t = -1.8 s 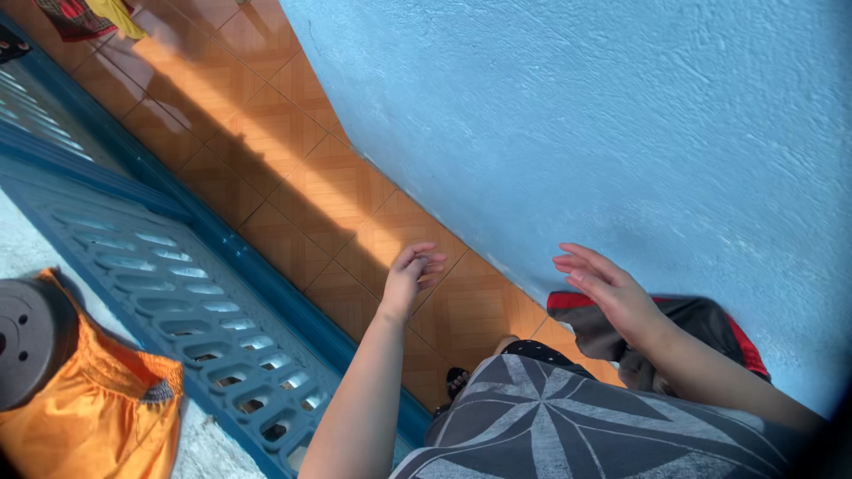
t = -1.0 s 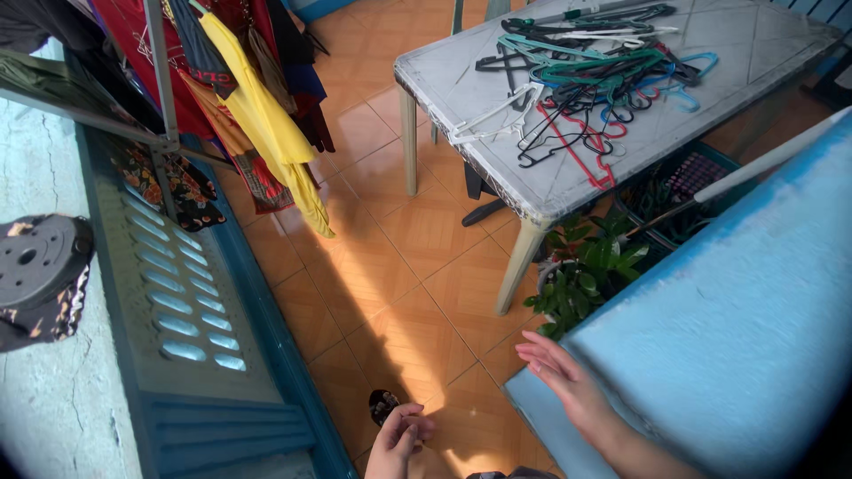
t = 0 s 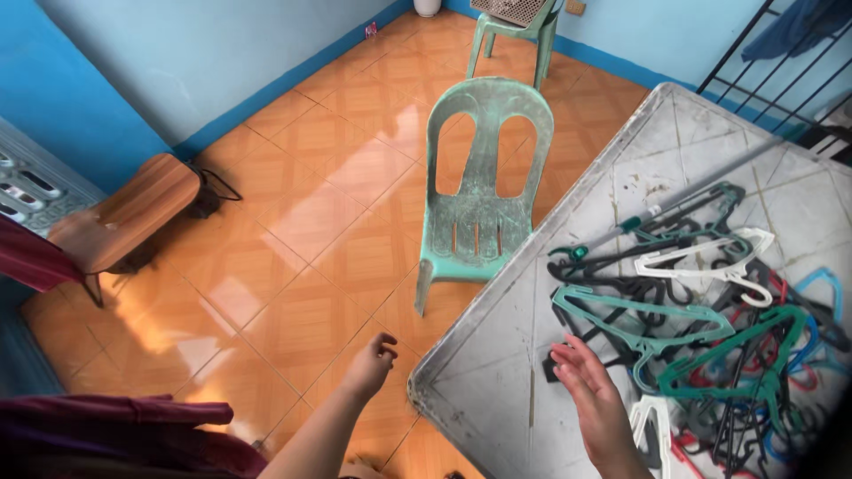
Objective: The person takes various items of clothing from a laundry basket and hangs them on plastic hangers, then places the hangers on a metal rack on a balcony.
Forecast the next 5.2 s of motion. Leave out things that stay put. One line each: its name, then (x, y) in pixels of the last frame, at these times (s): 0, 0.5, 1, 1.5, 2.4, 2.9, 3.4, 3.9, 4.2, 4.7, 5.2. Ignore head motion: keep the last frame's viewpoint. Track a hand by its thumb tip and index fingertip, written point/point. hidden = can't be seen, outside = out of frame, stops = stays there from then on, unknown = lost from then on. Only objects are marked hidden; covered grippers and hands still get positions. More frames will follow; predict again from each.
left hand: (390, 357)/(396, 346) (312, 195)/(323, 190) (318, 116)/(325, 114) (354, 36)/(362, 37) outside outside outside outside outside outside outside
right hand: (569, 371)/(568, 341) (422, 169)/(436, 161) (410, 64)/(420, 63) outside outside outside outside outside outside outside outside

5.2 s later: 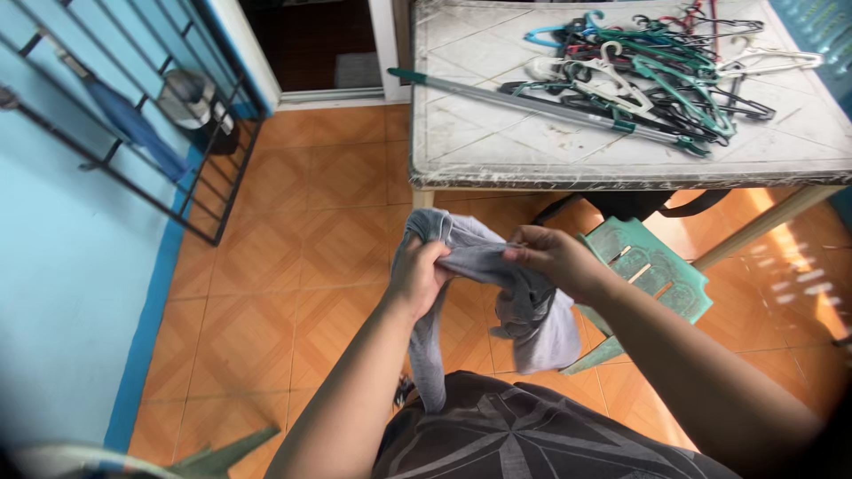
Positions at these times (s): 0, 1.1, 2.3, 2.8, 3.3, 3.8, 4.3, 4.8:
grey printed T-shirt: (493, 279) (509, 94) (541, 77) (501, 74) (520, 93) (760, 92) hidden hidden
dark green plastic hanger: (586, 104) (586, 104) (624, 10) (618, 12) (578, 116) (816, 167) outside outside
left hand: (443, 244)/(449, 233) (461, 85)/(471, 86) (496, 89)/(500, 95) (491, 108)/(496, 118) (511, 53)/(510, 59) (781, 47)/(751, 60) outside outside
right hand: (507, 254)/(511, 261) (607, 103)/(602, 103) (625, 42)/(623, 43) (615, 17)/(612, 22) (578, 140)/(587, 145) (800, 226)/(807, 240) outside outside

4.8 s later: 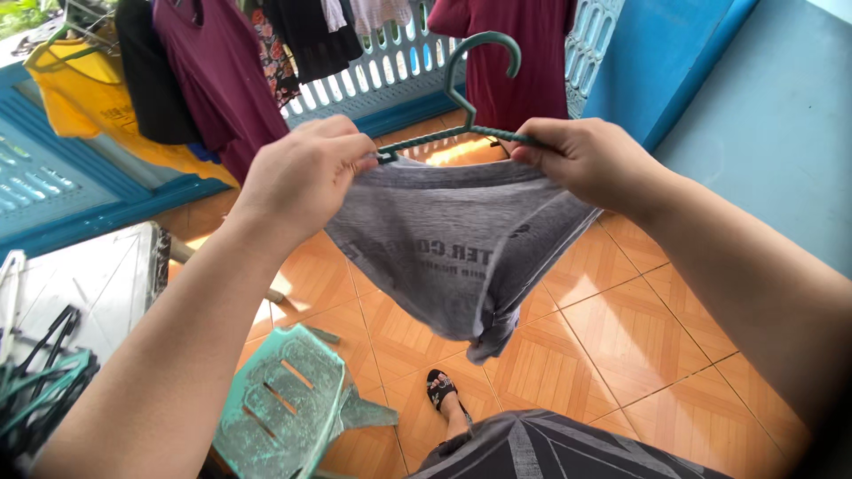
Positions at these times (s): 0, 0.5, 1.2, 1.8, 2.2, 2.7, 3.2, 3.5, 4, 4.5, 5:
grey printed T-shirt: (459, 246) (397, 78) (441, 60) (466, 53) (469, 16) (429, 71) (446, 77) (436, 77) (420, 56) (380, 38) (355, 37)
dark green plastic hanger: (469, 128) outside outside outside outside (421, 11) (417, 32) (422, 29) outside outside outside
left hand: (356, 154)/(366, 155) (356, 147)/(350, 150) (452, 167)/(463, 173) (335, 81)/(346, 84) (393, 65)/(391, 84) (381, 14)/(381, 24) (421, 76)/(422, 85) (402, 88)/(404, 88) (382, 74)/(378, 97) (286, 40)/(295, 43) (214, 105)/(234, 107)
right hand: (513, 167)/(521, 172) outside/(482, 7) outside (558, 15)/(561, 26) outside (448, 49)/(429, 55) (448, 51)/(433, 63) (444, 49)/(433, 61) (447, 26)/(444, 37) (435, 20)/(438, 31) (396, 0)/(396, 16)

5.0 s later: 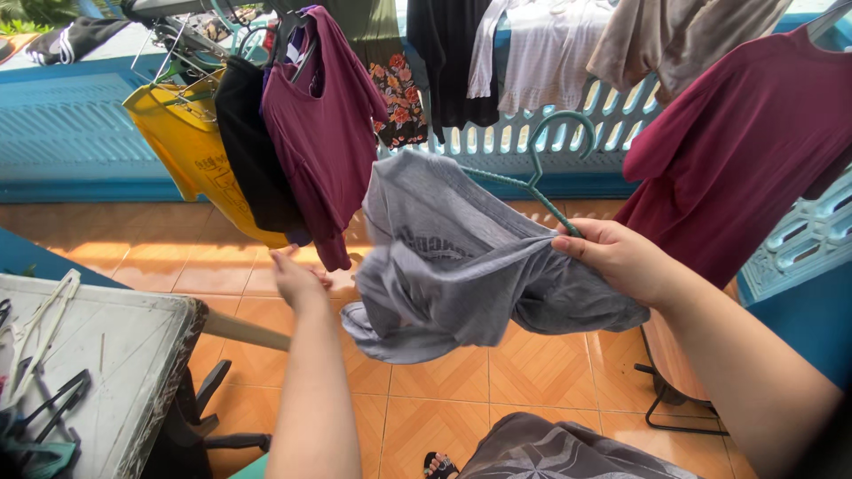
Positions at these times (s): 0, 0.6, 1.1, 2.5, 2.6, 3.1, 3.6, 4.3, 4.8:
grey printed T-shirt: (473, 266) (509, 238) (489, 266) (486, 232) (478, 241) (476, 214) (520, 226) (521, 127) (448, 143)
dark green plastic hanger: (532, 184) (561, 178) (534, 185) (526, 129) (499, 167) (529, 156) (571, 153) (552, 62) (479, 69)
left hand: (270, 253)/(299, 246) (457, 273)/(465, 265) (472, 304)/(496, 304) (360, 379)/(346, 366) (347, 331)/(330, 313) (390, 187)/(374, 152) (465, 142)/(459, 129) (551, 55)/(537, 57) (460, 31)/(462, 29)
right hand: (558, 244)/(548, 256) (575, 236)/(560, 248) (558, 247)/(542, 253) (547, 180)/(547, 184) (532, 200)/(525, 202) (553, 184)/(540, 185) (617, 163)/(598, 156) (602, 63)/(588, 58) (562, 75)/(550, 87)

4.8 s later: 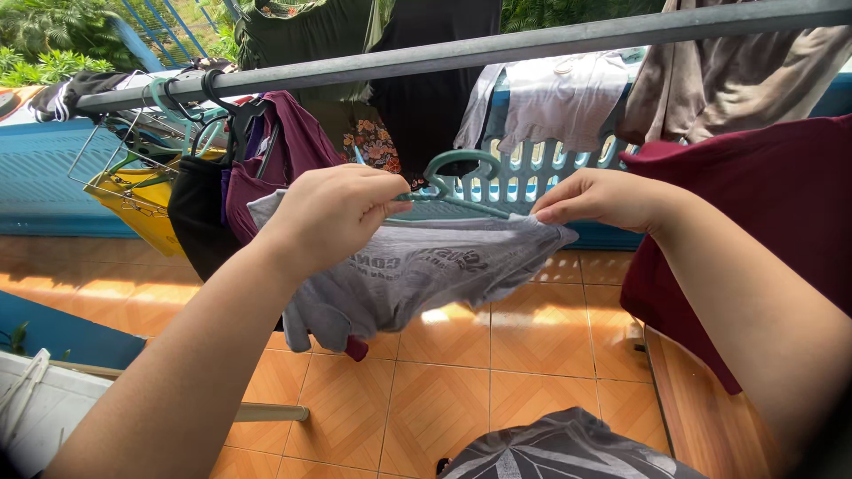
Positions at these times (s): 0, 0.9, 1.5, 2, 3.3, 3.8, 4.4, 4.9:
grey printed T-shirt: (413, 273) (406, 270) (436, 217) (448, 203) (508, 160) (508, 160) hidden hidden
dark green plastic hanger: (445, 197) (377, 166) (375, 149) (527, 76) (555, 74) (555, 74) hidden hidden
left hand: (394, 202)/(398, 197) (350, 183)/(345, 191) (380, 171)/(375, 190) (547, 95)/(544, 117) (454, 388)/(453, 378) outside outside unknown
right hand: (543, 216)/(531, 222) (566, 208)/(552, 211) (611, 148)/(610, 138) (623, 170)/(615, 157) (558, 312)/(547, 308) outside outside unknown

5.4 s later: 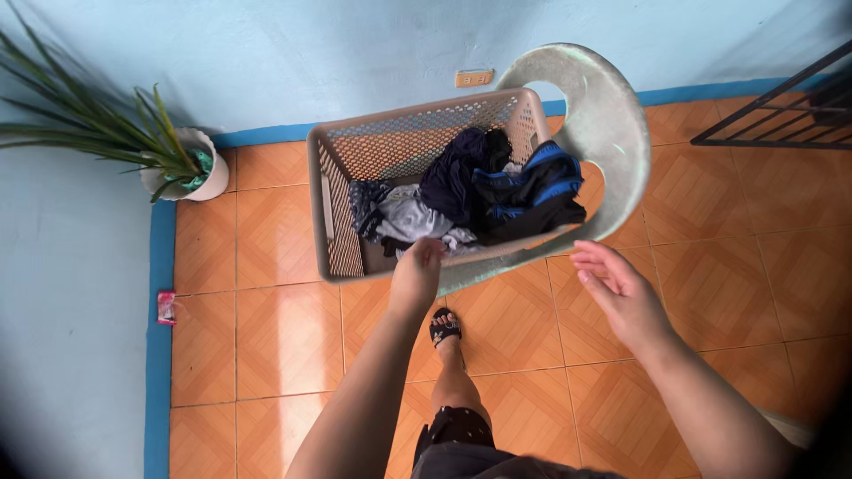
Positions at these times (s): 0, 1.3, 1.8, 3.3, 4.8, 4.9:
navy blue shirt: (459, 176) (802, 343) hidden outside outside outside
left hand: (437, 253)/(439, 247) outside unknown
right hand: (581, 274)/(577, 244) (809, 467)/(778, 424) unknown

